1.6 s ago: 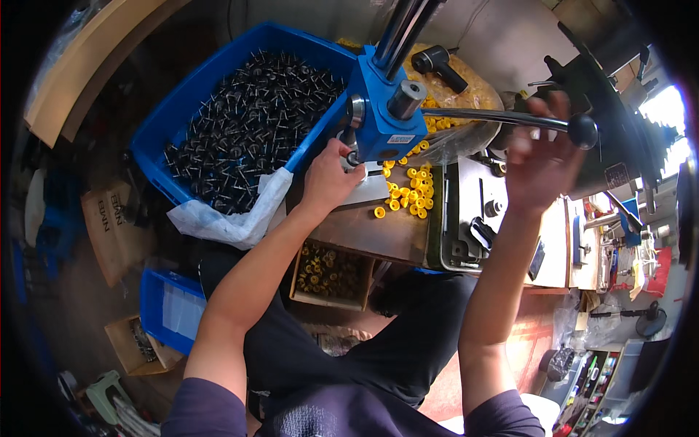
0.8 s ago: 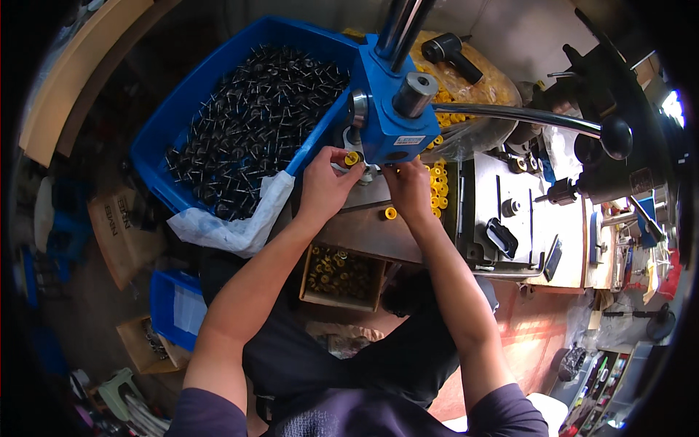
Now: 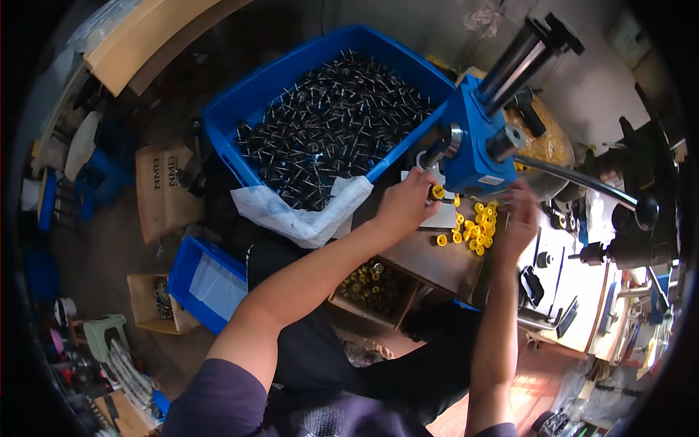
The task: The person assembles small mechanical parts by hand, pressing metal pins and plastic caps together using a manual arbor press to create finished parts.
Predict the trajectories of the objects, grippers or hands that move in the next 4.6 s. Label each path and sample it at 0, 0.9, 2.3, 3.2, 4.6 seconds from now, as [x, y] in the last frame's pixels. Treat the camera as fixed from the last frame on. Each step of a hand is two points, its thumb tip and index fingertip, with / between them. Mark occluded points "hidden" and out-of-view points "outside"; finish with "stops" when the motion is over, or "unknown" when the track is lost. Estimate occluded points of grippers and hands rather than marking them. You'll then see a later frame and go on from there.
chrome press lever with black ball knob: [590, 181] [506, 239] [578, 175] [578, 175] [566, 207]
left hand: [441, 205]/[435, 184] [447, 205]/[433, 177] [319, 149]/[318, 144] [350, 129]/[346, 127] [438, 203]/[429, 183]
right hand: [524, 200]/[522, 188] [508, 282]/[500, 265] [463, 216]/[463, 214] [463, 199]/[464, 191] [627, 243]/[616, 244]

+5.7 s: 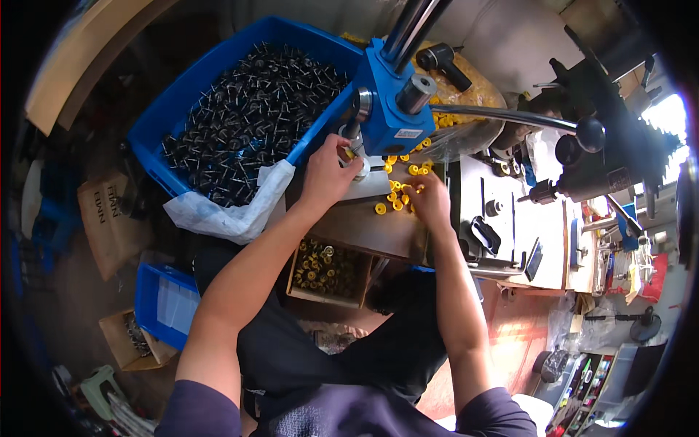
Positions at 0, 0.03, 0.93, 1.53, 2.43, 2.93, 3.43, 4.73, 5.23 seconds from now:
chrome press lever with black ball knob: [520, 117] [520, 117] [520, 117] [520, 117] [437, 194] [514, 115] stops
black rotor with metal pin: [347, 154] [346, 154] [343, 155] [360, 163] [362, 164] [350, 155] [321, 208] hidden hidden
yellow plastic cap: [351, 153] [349, 153] [347, 152] [362, 161] [363, 162] [351, 153] [325, 205] hidden hidden
yellow plastic cap: [418, 189] [412, 191] [359, 166] hidden hidden hidden hidden hidden hidden
yellow plastic cap: hidden hidden hidden hidden hidden hidden [381, 208] [359, 162] hidden
left hand: [360, 159]/[345, 148] [359, 161]/[345, 148] [355, 160]/[345, 151] [367, 175]/[349, 147] [368, 174]/[353, 152] [361, 158]/[345, 153] [345, 184]/[349, 190] [344, 156]/[340, 147] [355, 162]/[353, 150]
right hand: [413, 180]/[414, 175] [402, 191]/[405, 184] [383, 170]/[379, 162] [533, 172]/[510, 131] [461, 234]/[445, 223] [489, 144]/[476, 133] [381, 210]/[389, 201] [368, 167]/[366, 160] [388, 166]/[383, 159]

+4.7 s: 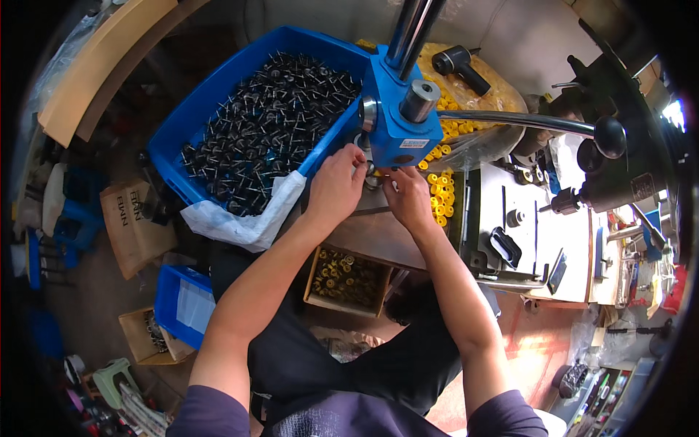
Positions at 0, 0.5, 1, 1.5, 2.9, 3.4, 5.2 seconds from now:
chrome press lever with black ball knob: [533, 120] [533, 120] [537, 121] [472, 209] [538, 120] [538, 120] [518, 180]
black rotor with metal pin: [365, 166] [374, 174] [376, 171] [377, 173] [359, 167] [358, 162] [386, 170]
yellow plastic cap: [378, 173] hidden hidden hidden [363, 165] [363, 158] [388, 169]
yellow plastic cap: hidden hidden hidden hidden [432, 178] [374, 178] hidden
left hand: [362, 167]/[358, 158] [374, 173]/[372, 160] [381, 182]/[377, 165] [381, 183]/[368, 166] [371, 174]/[359, 163] [370, 167]/[362, 159] [389, 180]/[381, 163]
right hand: [388, 178]/[385, 171] [408, 177]/[403, 170] [643, 126]/[616, 83] [509, 259]/[492, 242] [431, 189]/[431, 184] [391, 185]/[386, 174] [580, 229]/[580, 205]

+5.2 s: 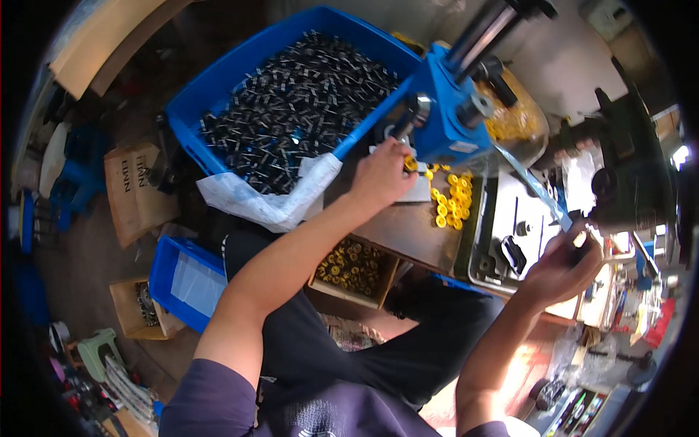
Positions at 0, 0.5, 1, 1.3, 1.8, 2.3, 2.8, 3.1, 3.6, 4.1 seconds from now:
chrome press lever with black ball knob: [538, 191] [564, 141] [564, 141] [564, 141] [564, 141] [564, 141] [564, 141] [564, 141] [554, 151] [474, 208]
black rotor with metal pin: [408, 164] [390, 219] hidden hidden hidden hidden hidden hidden hidden hidden
black rotor with metal pin: hidden hidden hidden hidden hidden [336, 124] [388, 155] [397, 167] [397, 166] [405, 167]
yellow plastic cap: [411, 163] [392, 218] hidden hidden hidden hidden hidden hidden hidden hidden
left hand: [411, 174]/[404, 156] [394, 240]/[396, 235] [336, 275]/[340, 264] [381, 315]/[376, 310] [282, 133]/[271, 125] [335, 126]/[325, 122] [392, 158]/[387, 153] [401, 167]/[397, 154] [402, 176]/[392, 157] [406, 177]/[396, 157]
right hand: [587, 243]/[588, 221] [447, 190]/[448, 181] [432, 193]/[430, 190] [443, 198]/[440, 194] [439, 191]/[439, 185] [418, 168]/[422, 160] [419, 177]/[415, 168] [427, 175]/[424, 167] [635, 183]/[618, 157] [484, 250]/[472, 231]

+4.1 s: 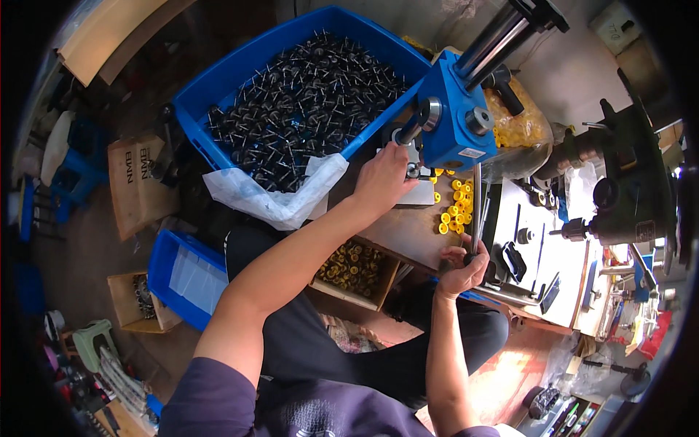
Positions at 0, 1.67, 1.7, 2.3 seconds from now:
chrome press lever with black ball knob: [477, 214] [561, 150] stops
black rotor with metal pin: [412, 170] [391, 156] [392, 157] [404, 169]
yellow plastic cap: hidden [397, 153] [398, 153] [407, 167]
left hand: [412, 180]/[403, 160] [403, 164]/[395, 153] [403, 165]/[396, 155] [407, 181]/[399, 153]
right hand: [486, 256]/[475, 237] [415, 174]/[415, 176] [417, 173]/[419, 174] [507, 172]/[496, 165]

